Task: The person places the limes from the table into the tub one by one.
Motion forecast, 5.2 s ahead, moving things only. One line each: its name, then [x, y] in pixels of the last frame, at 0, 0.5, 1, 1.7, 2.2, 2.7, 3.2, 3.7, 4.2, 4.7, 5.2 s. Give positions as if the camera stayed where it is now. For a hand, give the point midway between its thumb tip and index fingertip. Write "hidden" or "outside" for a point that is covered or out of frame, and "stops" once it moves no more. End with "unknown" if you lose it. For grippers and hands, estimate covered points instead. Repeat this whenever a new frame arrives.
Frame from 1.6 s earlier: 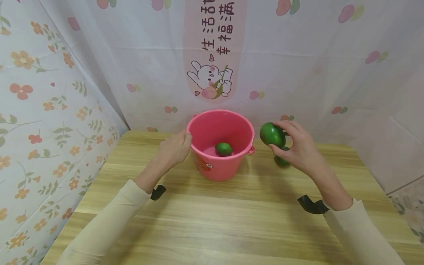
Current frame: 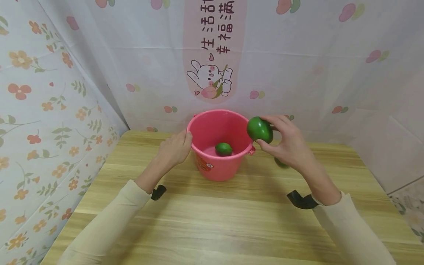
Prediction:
green lime: [260, 130] [252, 128] [245, 128] [236, 128] [235, 128] [223, 149] stops
right hand: [261, 132] [254, 130] [246, 129] [237, 128] [236, 129] [242, 128] [256, 129] [266, 133] [271, 138] [276, 142] [280, 146]

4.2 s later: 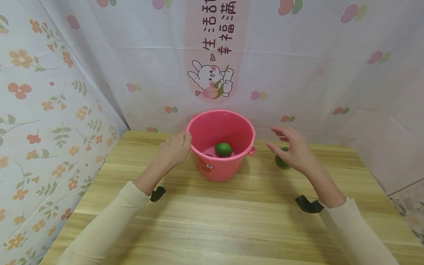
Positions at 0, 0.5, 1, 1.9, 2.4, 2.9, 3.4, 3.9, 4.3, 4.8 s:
right hand: [272, 139] [277, 143] [280, 147] [285, 150] [284, 152] [283, 155] [286, 156] stops

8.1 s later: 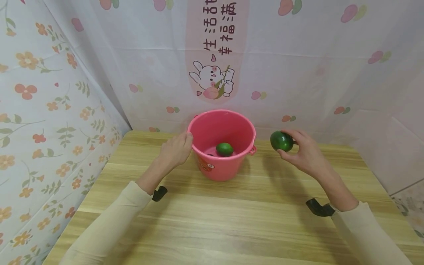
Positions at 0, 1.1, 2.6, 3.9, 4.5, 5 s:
green lime: [282, 141] [277, 137] [267, 129] [253, 129] [245, 129] [241, 137]
right hand: [283, 143] [278, 139] [269, 132] [254, 131] [246, 131] [243, 131]

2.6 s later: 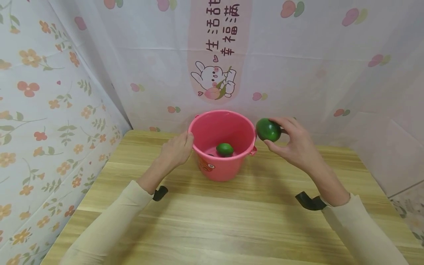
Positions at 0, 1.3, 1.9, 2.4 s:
green lime: [268, 130] [254, 129] [246, 130] [242, 137]
right hand: [270, 133] [255, 131] [247, 131] [244, 132]

